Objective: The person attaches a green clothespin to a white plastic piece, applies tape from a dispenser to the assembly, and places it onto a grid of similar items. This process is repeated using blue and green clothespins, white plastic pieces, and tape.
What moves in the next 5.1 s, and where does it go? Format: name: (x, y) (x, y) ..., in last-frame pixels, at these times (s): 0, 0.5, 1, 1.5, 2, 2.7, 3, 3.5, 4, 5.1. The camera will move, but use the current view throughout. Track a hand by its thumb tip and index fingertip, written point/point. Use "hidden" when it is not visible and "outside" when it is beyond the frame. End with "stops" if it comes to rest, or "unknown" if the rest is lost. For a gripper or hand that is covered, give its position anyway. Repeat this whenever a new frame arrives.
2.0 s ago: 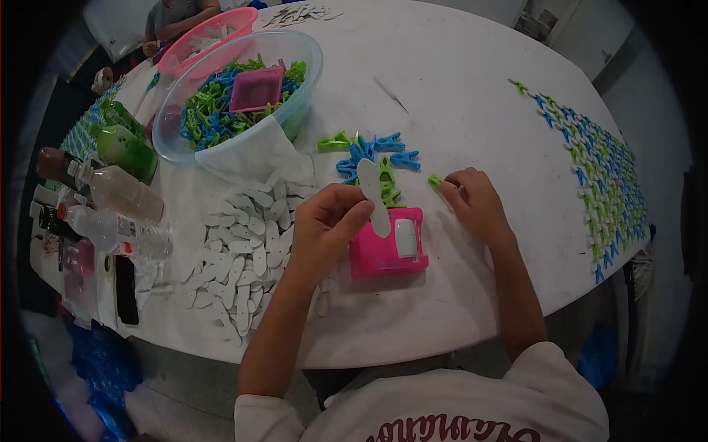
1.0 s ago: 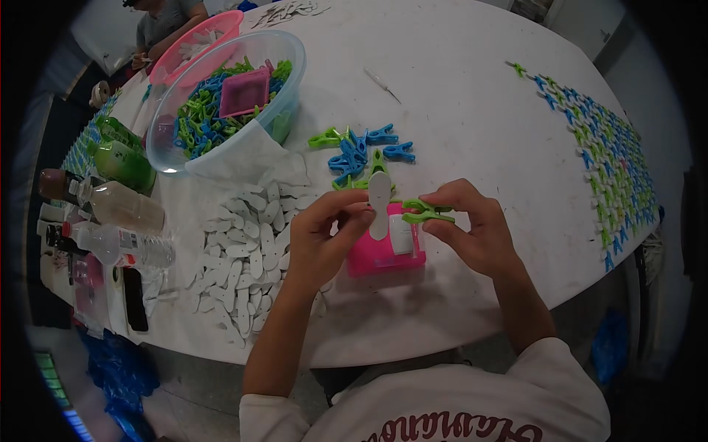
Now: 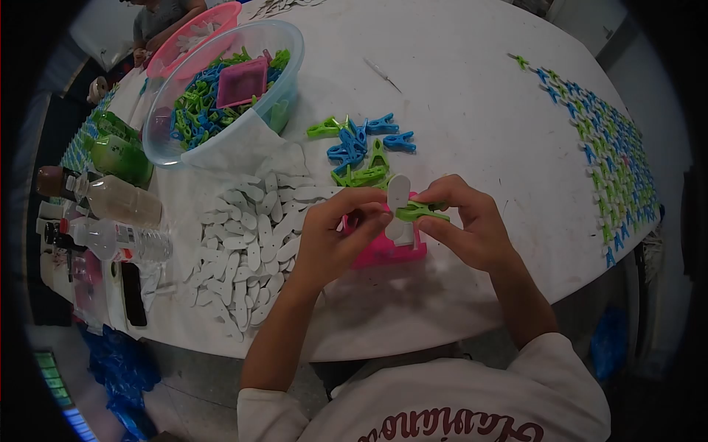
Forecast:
green clothespin: (421, 210) (427, 221) (423, 212) (404, 215) (408, 221) (415, 223) (425, 221) (440, 218) (442, 218) (426, 194)
white sole-shaped plastic piece: (397, 207) (405, 220) (406, 205) (389, 211) (394, 222) (400, 223) (411, 220) (430, 219) (434, 220) (424, 202)
left hand: (379, 219)/(380, 196) (388, 226)/(389, 205) (336, 190)/(329, 190) (338, 194)/(337, 187) (342, 194)/(340, 193) (348, 196)/(344, 191) (345, 195)/(338, 195) (344, 195)/(340, 195) (345, 199)/(341, 196) (318, 178)/(332, 152)
right hand: (419, 226)/(415, 202) (417, 235)/(414, 209) (410, 216)/(412, 207) (396, 216)/(397, 212) (407, 229)/(397, 218) (420, 229)/(406, 222) (429, 229)/(417, 220) (447, 224)/(431, 213) (450, 224)/(435, 214) (434, 201)/(433, 180)

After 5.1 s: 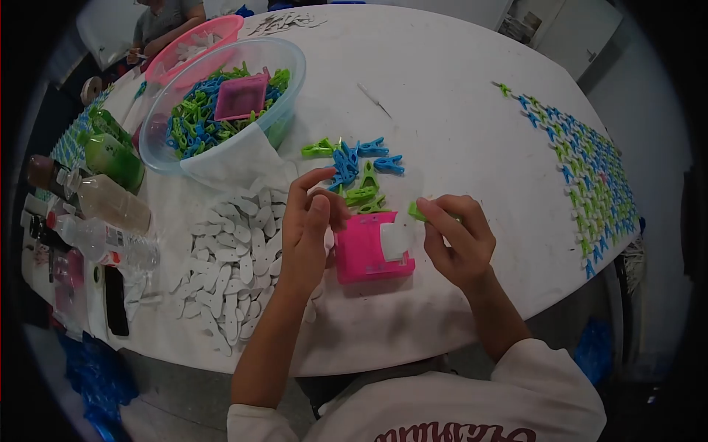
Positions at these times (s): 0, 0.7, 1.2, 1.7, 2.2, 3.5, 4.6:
green clothespin: (418, 211) (417, 225) (408, 219) (407, 220) hidden (517, 165) (520, 175)
white sole-shaped plastic piece: (416, 219) (400, 211) (393, 206) (394, 207) (389, 208) (511, 162) (516, 171)
left hand: (320, 193)/(331, 171) (376, 234)/(356, 179) (370, 232)/(351, 179) (370, 232)/(354, 182) (370, 231)/(354, 182) (354, 220)/(336, 175) (357, 222)/(348, 184)
right hand: (424, 218)/(425, 198) (398, 247)/(413, 235) (406, 238)/(400, 220) (404, 239)/(401, 223) unknown

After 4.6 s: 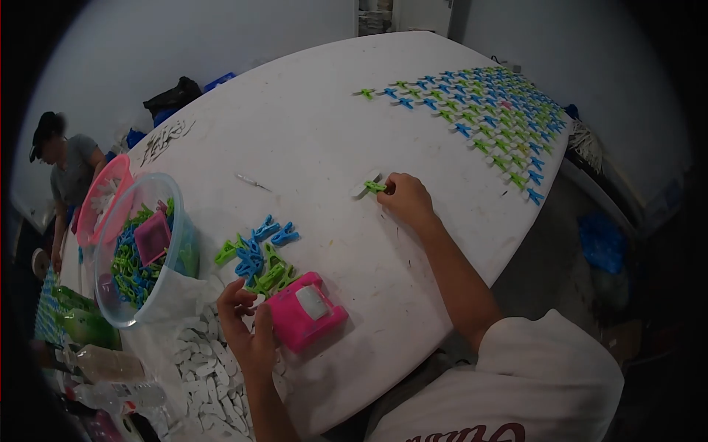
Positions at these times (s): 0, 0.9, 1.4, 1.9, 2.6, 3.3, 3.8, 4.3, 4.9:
green clothespin: (375, 187) (416, 118) stops
white sole-shaped plastic piece: (368, 187) (412, 118) stops
left hand: (264, 306)/(242, 281) (254, 307)/(228, 286) (254, 306)/(230, 287) (254, 308)/(229, 289) (260, 309)/(240, 289) (243, 318)/(234, 308) (278, 318)/(275, 308) (306, 315)/(300, 306) (293, 310)/(284, 300)
right hand: (381, 197)/(390, 193) (420, 124)/(427, 127) (426, 119)/(431, 124) (425, 120)/(432, 122) (428, 120)/(433, 124) (401, 152)/(416, 142) (322, 280)/(307, 269) (314, 310)/(303, 305) (309, 306)/(306, 300)

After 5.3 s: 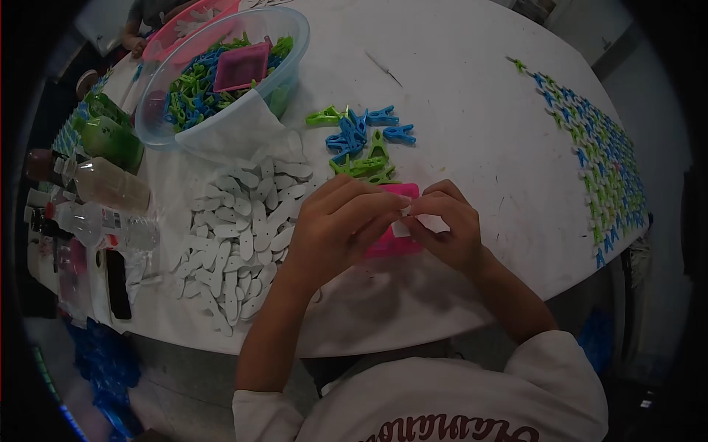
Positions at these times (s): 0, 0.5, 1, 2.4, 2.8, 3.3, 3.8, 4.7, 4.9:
white sole-shaped plastic piece: (405, 210) (398, 208) (391, 211) (409, 215) (429, 204) (408, 193) (378, 168) (368, 167) (380, 175)
blue clothespin: (399, 134) (399, 134) (399, 134) (399, 134) (399, 134) (399, 134) (399, 134) (409, 176) (406, 182)
left hand: (389, 214)/(399, 200) (382, 215)/(388, 200) (368, 216)/(381, 200) (382, 225)/(379, 215) (392, 222)/(389, 215) (393, 211)/(394, 197) (369, 188)/(370, 178) (357, 188)/(354, 158) (365, 194)/(364, 164)
right hand: (405, 219)/(413, 213) (408, 220)/(411, 210) (411, 219)/(410, 213) (427, 219)/(433, 216) (435, 207)/(438, 182) (408, 196)/(408, 158) (413, 151)/(416, 116) (420, 183)/(409, 162) (412, 191)/(404, 168)

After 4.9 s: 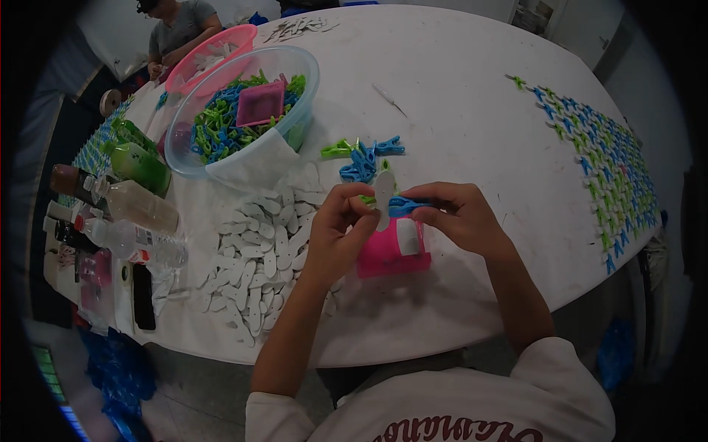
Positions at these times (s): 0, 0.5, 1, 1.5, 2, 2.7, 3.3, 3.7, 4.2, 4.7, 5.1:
white sole-shaped plastic piece: (384, 200) (388, 204) (390, 205) (409, 219) (402, 226) (402, 240) (412, 241) (432, 239) (440, 238) (454, 192) (451, 198)
blue clothespin: (408, 206) (408, 207) (410, 209) (422, 226) (409, 235) (408, 246) (418, 248) (433, 246) (435, 244) (450, 201) (454, 201)
left hand: (372, 217)/(370, 192) (380, 220)/(374, 197) (380, 221)/(377, 198) (383, 235)/(382, 216) (344, 209)/(345, 198) (353, 215)/(353, 205) (353, 214)/(354, 205) (351, 217)/(353, 207) (351, 218)/(352, 206) (351, 207)/(351, 196) (387, 226)/(368, 177)
right hand: (412, 213)/(405, 193) (410, 215)/(404, 197) (410, 214)/(406, 197) (414, 233)/(418, 221) (406, 235)/(409, 225) (418, 245)/(402, 233) (431, 246)/(414, 238) (447, 244)/(436, 239) (454, 240)/(442, 234) (453, 204)/(454, 190) (457, 201)/(453, 206)

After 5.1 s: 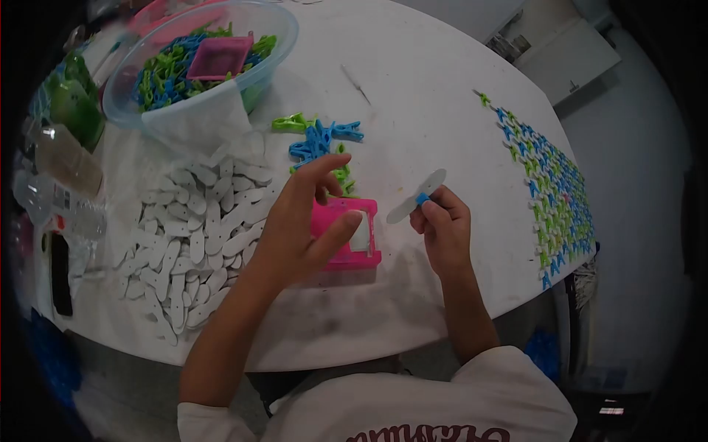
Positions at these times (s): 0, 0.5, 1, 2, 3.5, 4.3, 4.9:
white sole-shaped plastic piece: (417, 196) (430, 209) (414, 205) (381, 213) (470, 181) (472, 179) (482, 119)
blue clothespin: (424, 200) (438, 206) (425, 208) (389, 229) (480, 187) (476, 186) (485, 122)
left hand: (351, 217)/(339, 156) (341, 216)/(336, 163) (332, 203)/(323, 153) (367, 233)/(355, 168) (318, 202)/(317, 150) (315, 192)/(309, 147) (299, 185)/(293, 149)
right hand: (423, 201)/(418, 205) (424, 216)/(437, 185) (418, 219)/(435, 206) (385, 246)/(397, 242) (475, 191)/(486, 190) (475, 198)/(478, 200) (485, 129)/(487, 133)

